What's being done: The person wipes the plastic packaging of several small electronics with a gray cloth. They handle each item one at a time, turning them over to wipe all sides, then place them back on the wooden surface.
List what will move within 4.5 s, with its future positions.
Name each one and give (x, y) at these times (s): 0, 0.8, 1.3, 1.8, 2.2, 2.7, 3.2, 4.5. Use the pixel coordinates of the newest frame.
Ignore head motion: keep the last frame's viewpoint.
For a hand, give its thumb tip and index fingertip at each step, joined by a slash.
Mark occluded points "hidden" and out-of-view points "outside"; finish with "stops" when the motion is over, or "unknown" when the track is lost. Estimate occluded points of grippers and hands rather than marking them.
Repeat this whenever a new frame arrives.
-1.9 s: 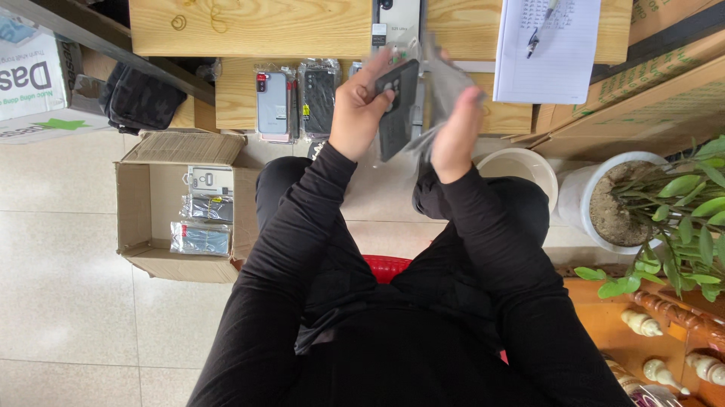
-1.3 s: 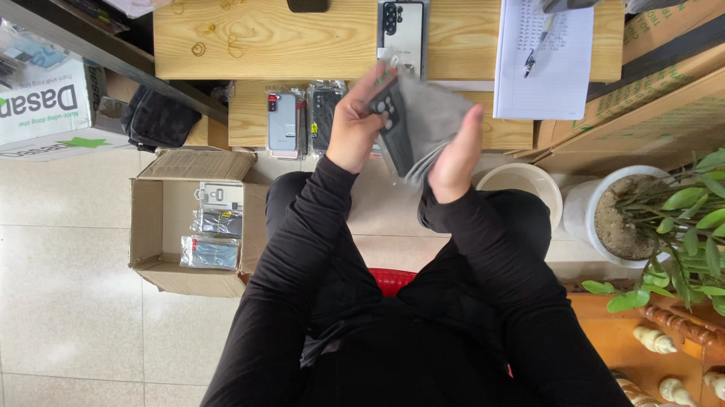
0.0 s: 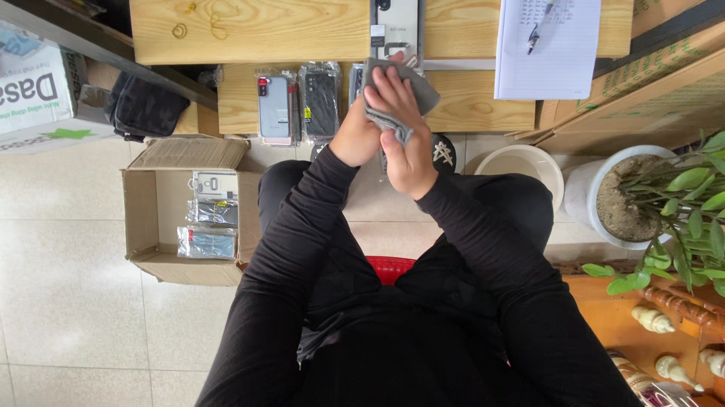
dark phone case in clear plastic bag: (387, 130) (400, 130) (401, 124) (401, 112) (395, 116) (401, 112) (399, 112) (391, 105)
gray cloth: (402, 96) (411, 95) (414, 116) (403, 114) (406, 101) (434, 91) (420, 90) (406, 100)
left hand: (406, 108)/(401, 64) (406, 114)/(405, 63) (399, 111)/(397, 62) (394, 110)/(407, 80) (398, 103)/(394, 61) (402, 112)/(399, 65) (402, 122)/(407, 122) (387, 93)/(392, 80)
right hand: (389, 135)/(368, 94) (422, 114)/(404, 91) (461, 106)/(420, 103) (417, 126)/(381, 106) (408, 120)/(390, 87) (453, 99)/(423, 66) (412, 109)/(389, 79) (418, 129)/(389, 85)

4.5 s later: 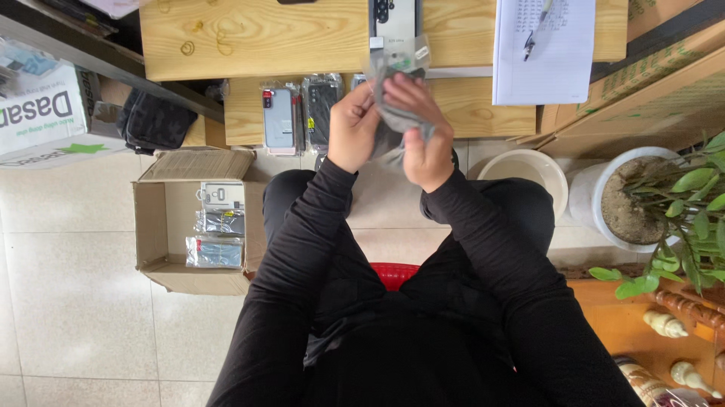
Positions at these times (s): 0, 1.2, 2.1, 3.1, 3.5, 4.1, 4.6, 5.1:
dark phone case in clear plastic bag: (391, 113) (332, 68) (340, 66) (381, 67) (321, 47) (356, 53) (332, 46) (394, 74)
gray cloth: (403, 109) (413, 115) (365, 114) (442, 89) (381, 126) (420, 105) (408, 110) (440, 109)
left hand: (387, 102)/(391, 89) (299, 61)/(308, 43) (306, 61)/(307, 33) (396, 97)/(378, 119) (337, 72)/(326, 111) (376, 81)/(356, 119) (350, 73)/(347, 93) (366, 78)/(356, 69)
right hand: (415, 136)/(387, 94) (439, 98)/(439, 131) (357, 161)/(342, 136) (465, 87)/(439, 66) (419, 115)/(398, 113) (460, 93)/(426, 75) (455, 89)/(419, 85) (412, 108)/(416, 93)

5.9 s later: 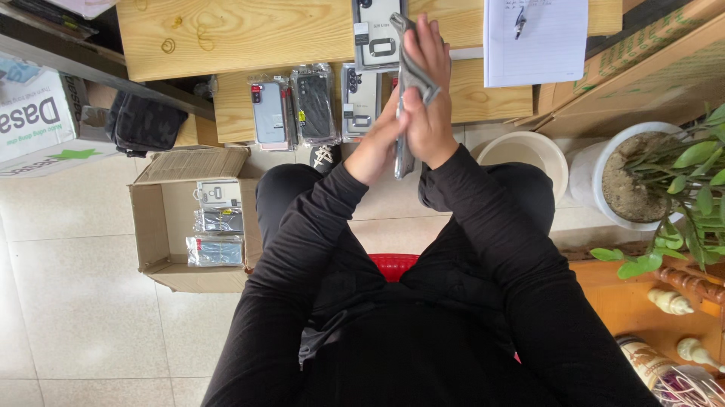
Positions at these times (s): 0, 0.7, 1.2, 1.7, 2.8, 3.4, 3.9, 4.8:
dark phone case in clear plastic bag: (402, 113) (352, 75) (410, 115) (384, 94) (378, 89) (321, 72) (381, 93) (388, 100)
gray cloth: (412, 66) (347, 128) (419, 59) (450, 64) (433, 71) (361, 121) (426, 52) (394, 84)
left hand: (406, 116)/(414, 78) (308, 71)/(344, 51) (405, 118)/(413, 85) (371, 121)/(370, 57) (361, 97)/(374, 66) (287, 67)/(321, 44) (355, 84)/(379, 64) (373, 100)/(402, 79)
right hand: (413, 96)/(411, 39) (332, 180)/(319, 133) (418, 83)/(417, 32) (489, 50)/(483, 33) (477, 60)/(471, 55) (353, 137)/(358, 98) (420, 68)/(422, 34) (385, 118)/(381, 71)

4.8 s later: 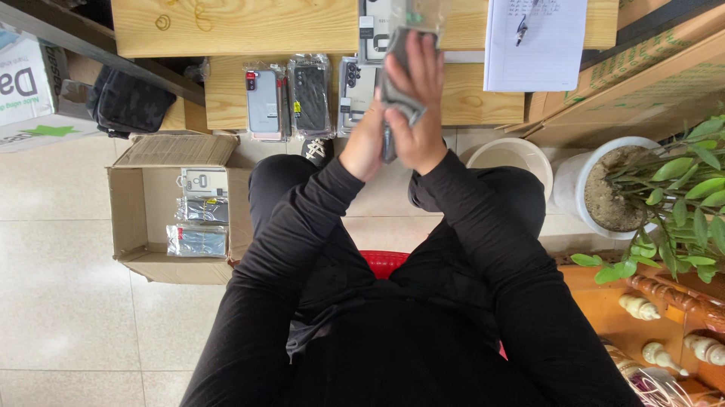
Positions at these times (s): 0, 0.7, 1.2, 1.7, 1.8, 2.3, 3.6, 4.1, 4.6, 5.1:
dark phone case in clear plastic bag: (394, 96) (379, 113) (376, 112) (370, 122) (369, 123) (377, 120) (388, 128) (388, 134) (379, 145) (383, 151)
gray cloth: (404, 79) (426, 74) (394, 69) (367, 92) (371, 88) (397, 82) (412, 67) (434, 71) (387, 87) (393, 90)
left hand: (380, 95)/(409, 76) (386, 101)/(396, 69) (382, 89)/(388, 69) (383, 91)/(390, 81) (377, 92)/(386, 89) (384, 100)/(394, 93) (395, 120)/(403, 63) (388, 120)/(400, 67) (384, 126)/(390, 114) (381, 136)/(388, 113)
right hand: (393, 113)/(393, 65) (435, 68)/(407, 66) (403, 98)/(382, 62) (373, 130)/(353, 91) (378, 117)/(357, 83) (411, 97)/(388, 67) (408, 78)/(406, 44) (456, 71)/(446, 70) (401, 132)/(368, 92) (407, 131)/(374, 100)

